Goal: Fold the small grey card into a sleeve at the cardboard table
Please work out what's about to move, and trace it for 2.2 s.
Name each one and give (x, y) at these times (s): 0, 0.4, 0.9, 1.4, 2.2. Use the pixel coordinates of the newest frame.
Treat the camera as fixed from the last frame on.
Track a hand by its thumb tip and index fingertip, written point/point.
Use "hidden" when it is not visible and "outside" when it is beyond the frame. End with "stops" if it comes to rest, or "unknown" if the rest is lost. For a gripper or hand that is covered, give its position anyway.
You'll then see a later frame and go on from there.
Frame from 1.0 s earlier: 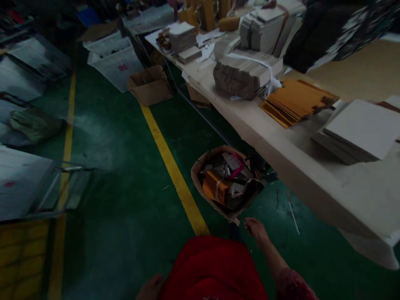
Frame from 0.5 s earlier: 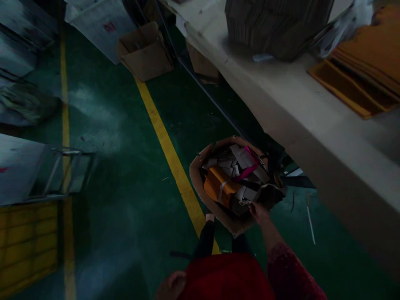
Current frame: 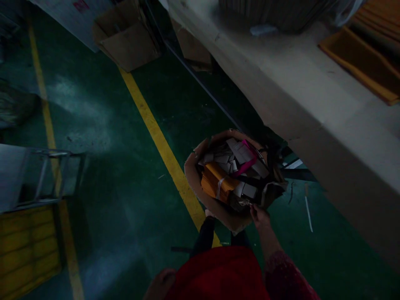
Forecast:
long white cloth strip: (244, 203) (250, 216) (237, 237) (204, 243) outside
right hand: (256, 201)/(254, 202) (261, 218)/(259, 221) (231, 267)/(229, 265) (212, 292)/outside outside/(326, 275)

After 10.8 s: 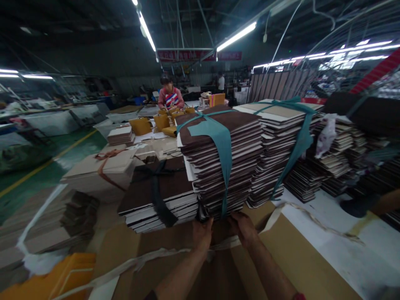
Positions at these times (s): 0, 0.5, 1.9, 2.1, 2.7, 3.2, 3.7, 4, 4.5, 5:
right hand: (230, 211)/(232, 211) (240, 209)/(245, 209) (252, 198)/(251, 199) (245, 223)/(248, 219) (182, 220)/(185, 220) (222, 210)/(225, 212) (220, 201)/(220, 203) (248, 198)/(247, 201) (247, 245)/(245, 230) (243, 258)/(242, 233)

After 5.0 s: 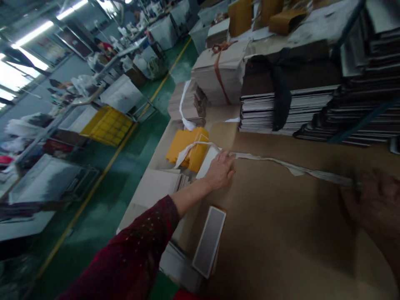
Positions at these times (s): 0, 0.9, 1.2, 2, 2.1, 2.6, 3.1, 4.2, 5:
small stack of grey and orange cards: (209, 242) (204, 243) (201, 244) (227, 226) (232, 236) (232, 249) (267, 196) (277, 158) (276, 161)
left hand: (232, 175)/(236, 160) (208, 235)/(208, 231) (205, 234)/(208, 230) (219, 206)/(216, 195) (215, 199)/(220, 192) (224, 192)/(237, 192) (238, 172)/(247, 175) (274, 174)/(271, 168) (258, 193)/(255, 186)
right hand: (345, 186)/(358, 169) (212, 240)/(219, 233) (206, 238)/(215, 232) (235, 237)/(242, 223) (229, 236)/(240, 223) (231, 245)/(228, 232) (263, 193)/(262, 188) (275, 160)/(281, 155) (274, 162)/(282, 159)

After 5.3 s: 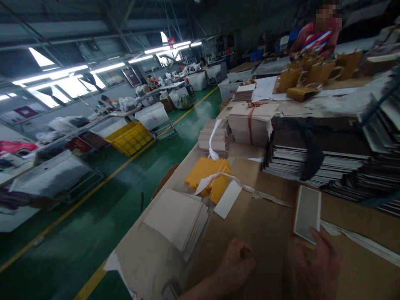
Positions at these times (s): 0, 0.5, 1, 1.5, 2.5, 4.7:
long white cloth strip: (331, 228) (331, 228) (334, 230) (333, 229) (268, 189) hidden
stack of large grey cardboard sheets: (177, 220) (177, 220) (177, 220) (177, 220) (177, 220) (171, 234)
left hand: (250, 263)/(251, 253) (232, 199)/(233, 192) (221, 176)/(219, 176) (238, 160)/(235, 162) (155, 220)/(155, 224) (160, 246)/(170, 245)
right hand: (297, 241)/(306, 229) (280, 266)/(280, 254) (281, 266)/(278, 255) (281, 267)/(282, 257) (282, 268)/(283, 258) (190, 223)/(193, 222)

